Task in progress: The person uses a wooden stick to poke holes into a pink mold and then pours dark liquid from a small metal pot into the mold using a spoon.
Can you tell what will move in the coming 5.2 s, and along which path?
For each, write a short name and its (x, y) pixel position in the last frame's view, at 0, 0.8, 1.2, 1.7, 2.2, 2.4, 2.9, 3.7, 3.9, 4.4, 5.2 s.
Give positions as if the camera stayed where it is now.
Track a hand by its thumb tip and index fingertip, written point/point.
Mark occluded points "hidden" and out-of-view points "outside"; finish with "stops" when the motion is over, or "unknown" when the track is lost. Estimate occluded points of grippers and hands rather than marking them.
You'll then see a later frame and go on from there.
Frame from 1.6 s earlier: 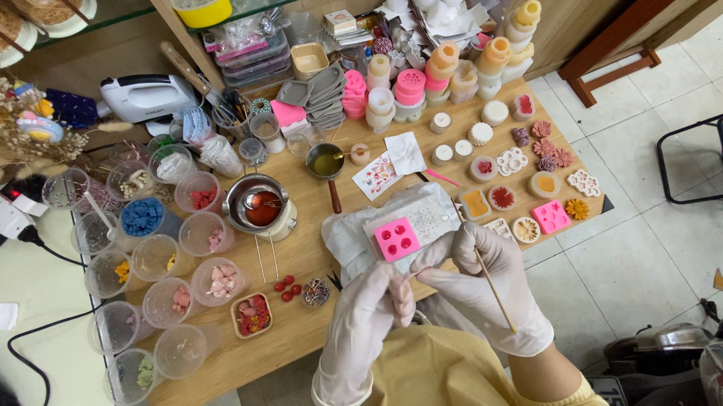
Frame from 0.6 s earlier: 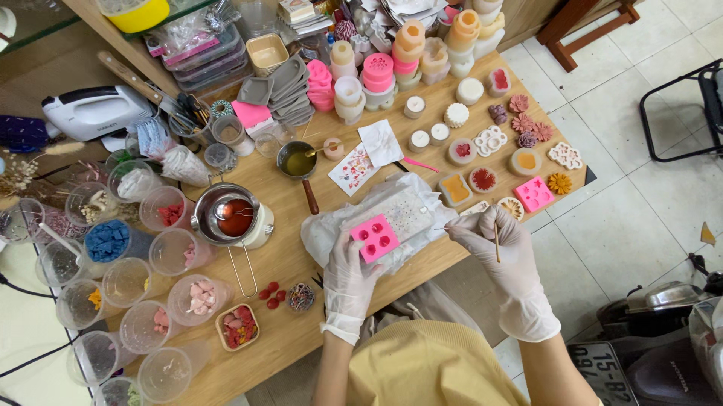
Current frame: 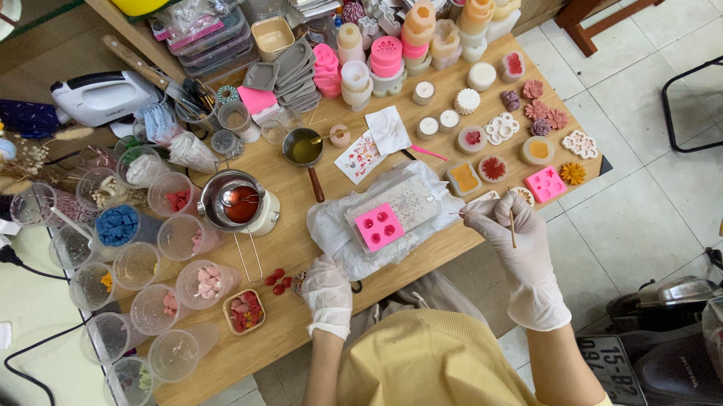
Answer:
pink four-cavity silicone mold: (378, 227) (378, 227) (381, 224) (339, 235) (361, 246) (377, 289) (382, 289) (379, 279) (376, 280) stops
thin wooden stick: (512, 227) (511, 226) (497, 236) (450, 305) (464, 336) (482, 341) (474, 363) (456, 369) (451, 369) (497, 360) (480, 356)
short white wick: (454, 213) (455, 215) (443, 224) (382, 264) (387, 283) (400, 285) (391, 301) (375, 298) (373, 295) (367, 292) (368, 290)
left hand: (340, 265)/(330, 263) (381, 268)/(368, 253) (388, 245)/(377, 233) (346, 263)/(344, 230) (383, 293)/(372, 254) (336, 281)/(357, 246) (352, 306)/(366, 258) (377, 320)/(378, 267) (370, 325)/(369, 264) (370, 304)/(368, 259) (369, 306)/(367, 262)
right hand: (472, 219)/(503, 226) (471, 219)/(500, 227) (457, 227)/(485, 234) (398, 270)/(430, 289) (394, 290)/(436, 324) (415, 291)/(455, 323) (392, 306)/(438, 345) (382, 311)/(432, 367) (384, 316)/(431, 368) (481, 400)/(455, 315) (430, 322)/(415, 316)

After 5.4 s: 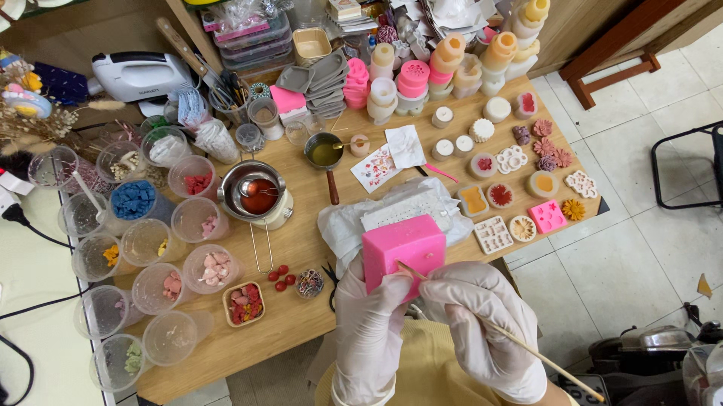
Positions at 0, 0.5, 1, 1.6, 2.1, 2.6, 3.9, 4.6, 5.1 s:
pink four-cavity silicone mold: (403, 257) (400, 256) (403, 257) (407, 262) (408, 259) (410, 252) (412, 240) (427, 226) (428, 236)
thin wooden stick: (500, 330) (488, 339) (488, 340) (507, 303) (513, 252) (496, 227) (477, 253) (473, 231) (453, 226)
left hand: (401, 277)/(399, 240) (399, 273)/(393, 238) (405, 274)/(393, 239) (411, 274)/(404, 241) (413, 274)/(402, 236) (408, 261)/(397, 228) (402, 253)/(406, 228) (402, 253)/(402, 238) (395, 250)/(390, 222)
right hand: (459, 296)/(441, 285) (446, 302)/(425, 291) (445, 306)/(424, 293) (451, 287)/(426, 279) (456, 257)/(429, 257) (440, 239)/(420, 244) (424, 242)/(466, 254) (423, 241)/(448, 233) (427, 228)/(422, 213)

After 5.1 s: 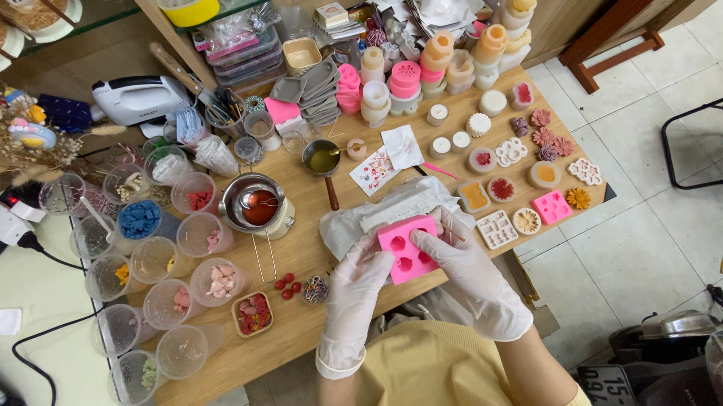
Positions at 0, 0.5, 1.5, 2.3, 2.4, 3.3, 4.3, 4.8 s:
pink four-cavity silicone mold: (410, 248) (405, 239) (367, 196) (379, 240) stops
thin wooden stick: (443, 231) (413, 181) (385, 133) hidden hidden (374, 175) stops
small steel melting pot with wire handle: (252, 203) (252, 203) (252, 203) (252, 203) (252, 203) (305, 241) (365, 260) (346, 256)
small metal spoon: (254, 201) (254, 201) (254, 201) (254, 201) (254, 201) (309, 227) (375, 244) (362, 227)
left hand: (388, 259)/(382, 230) (382, 243)/(381, 225) (363, 231)/(349, 223) (304, 251)/(284, 246) (303, 240)/(306, 241) (316, 294)/(345, 308) (360, 320)/(381, 346) (342, 319)/(364, 341)
right hand: (418, 235)/(412, 219) (413, 228)/(411, 223) (397, 152)/(383, 139) (422, 163)/(419, 147) (413, 183)/(413, 166) (338, 254)/(350, 245) (387, 249)/(379, 231) (387, 257)/(374, 246)

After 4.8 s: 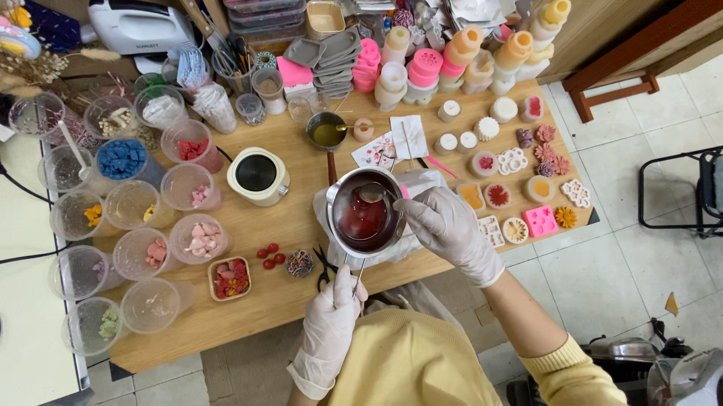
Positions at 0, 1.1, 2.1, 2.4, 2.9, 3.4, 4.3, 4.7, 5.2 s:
small steel melting pot with wire handle: (366, 211) (359, 205) (360, 191) (360, 189) (352, 190) (345, 192) (331, 199) (346, 203) (366, 203)
small metal spoon: (374, 193) (368, 206) (375, 197) (381, 197) (394, 200) (396, 199) (389, 201) (370, 198) (374, 206)
left hand: (346, 275)/(364, 299) (347, 274)/(361, 296) (341, 259)/(356, 281) (342, 258)/(356, 281) (334, 255)/(349, 278) (332, 255)/(347, 279) (329, 255)/(346, 279) (339, 257)/(353, 279) (348, 261)/(361, 282)
right hand: (404, 219)/(397, 204) (410, 189)/(404, 187) (416, 182)/(410, 182) (423, 179)/(416, 182) (436, 185)/(430, 188) (435, 191)/(430, 189) (417, 207)/(414, 201) (415, 189)/(409, 187) (405, 196)/(405, 191)

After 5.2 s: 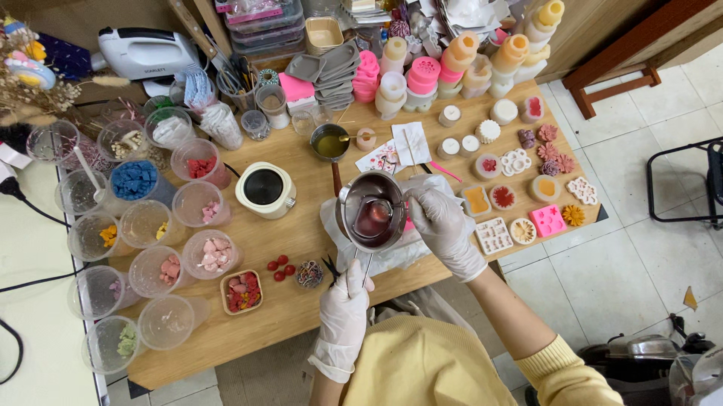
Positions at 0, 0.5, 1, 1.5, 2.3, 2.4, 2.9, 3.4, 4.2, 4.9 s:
small steel melting pot with wire handle: (372, 211) (371, 213) (350, 215) (345, 214) (354, 211) (358, 210) (374, 212) (375, 211) (355, 215) (348, 214)
small metal spoon: (380, 212) (387, 212) (403, 213) (405, 209) (403, 207) (395, 205) (384, 213) (384, 213) (400, 211) (404, 210)
left hand: (356, 267)/(370, 287) (356, 268)/(369, 289) (337, 268)/(354, 290) (333, 269)/(349, 289) (341, 266)/(355, 285) (344, 266)/(358, 287) (360, 267)/(372, 288) (357, 270)/(369, 289) (342, 269)/(355, 287) (336, 268)/(349, 288)
right hand: (410, 201)/(410, 196) (427, 193)/(423, 193) (445, 195)/(439, 195) (434, 206)/(432, 202) (435, 199)/(433, 198) (432, 196)/(429, 195) (410, 208)/(411, 201) (423, 194)/(418, 193) (442, 191)/(438, 192) (436, 201)/(432, 198)

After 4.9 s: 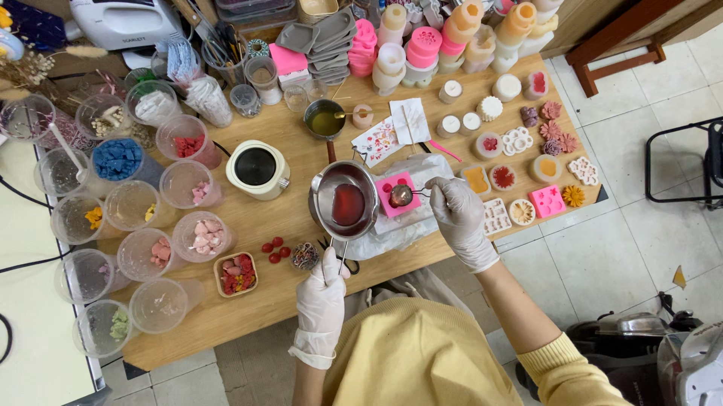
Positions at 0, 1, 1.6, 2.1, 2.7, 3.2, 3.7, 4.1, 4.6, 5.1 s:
small steel melting pot with wire handle: (345, 200) (348, 194) (372, 194) (371, 194) (349, 195) (342, 196) (343, 196) (345, 196) (358, 196) (371, 195)
small metal spoon: (402, 195) (395, 187) (379, 192) (379, 194) (391, 185) (394, 182) (396, 180) (394, 181) (380, 186) (376, 195)
left hand: (332, 256)/(345, 275) (335, 249)/(350, 272) (354, 253)/(365, 273) (354, 253)/(365, 272) (335, 249)/(351, 273) (330, 250)/(345, 272) (331, 250)/(346, 272) (332, 250)/(347, 273) (342, 249)/(355, 273) (352, 251)/(363, 274)
right hand: (436, 186)/(432, 183) (450, 162)/(441, 165) (412, 182)/(408, 177) (422, 170)/(416, 170) (437, 161)/(430, 163) (435, 164)/(431, 164) (427, 172)/(425, 168) (414, 188)/(411, 181) (422, 171)/(420, 169) (408, 183)/(408, 179)

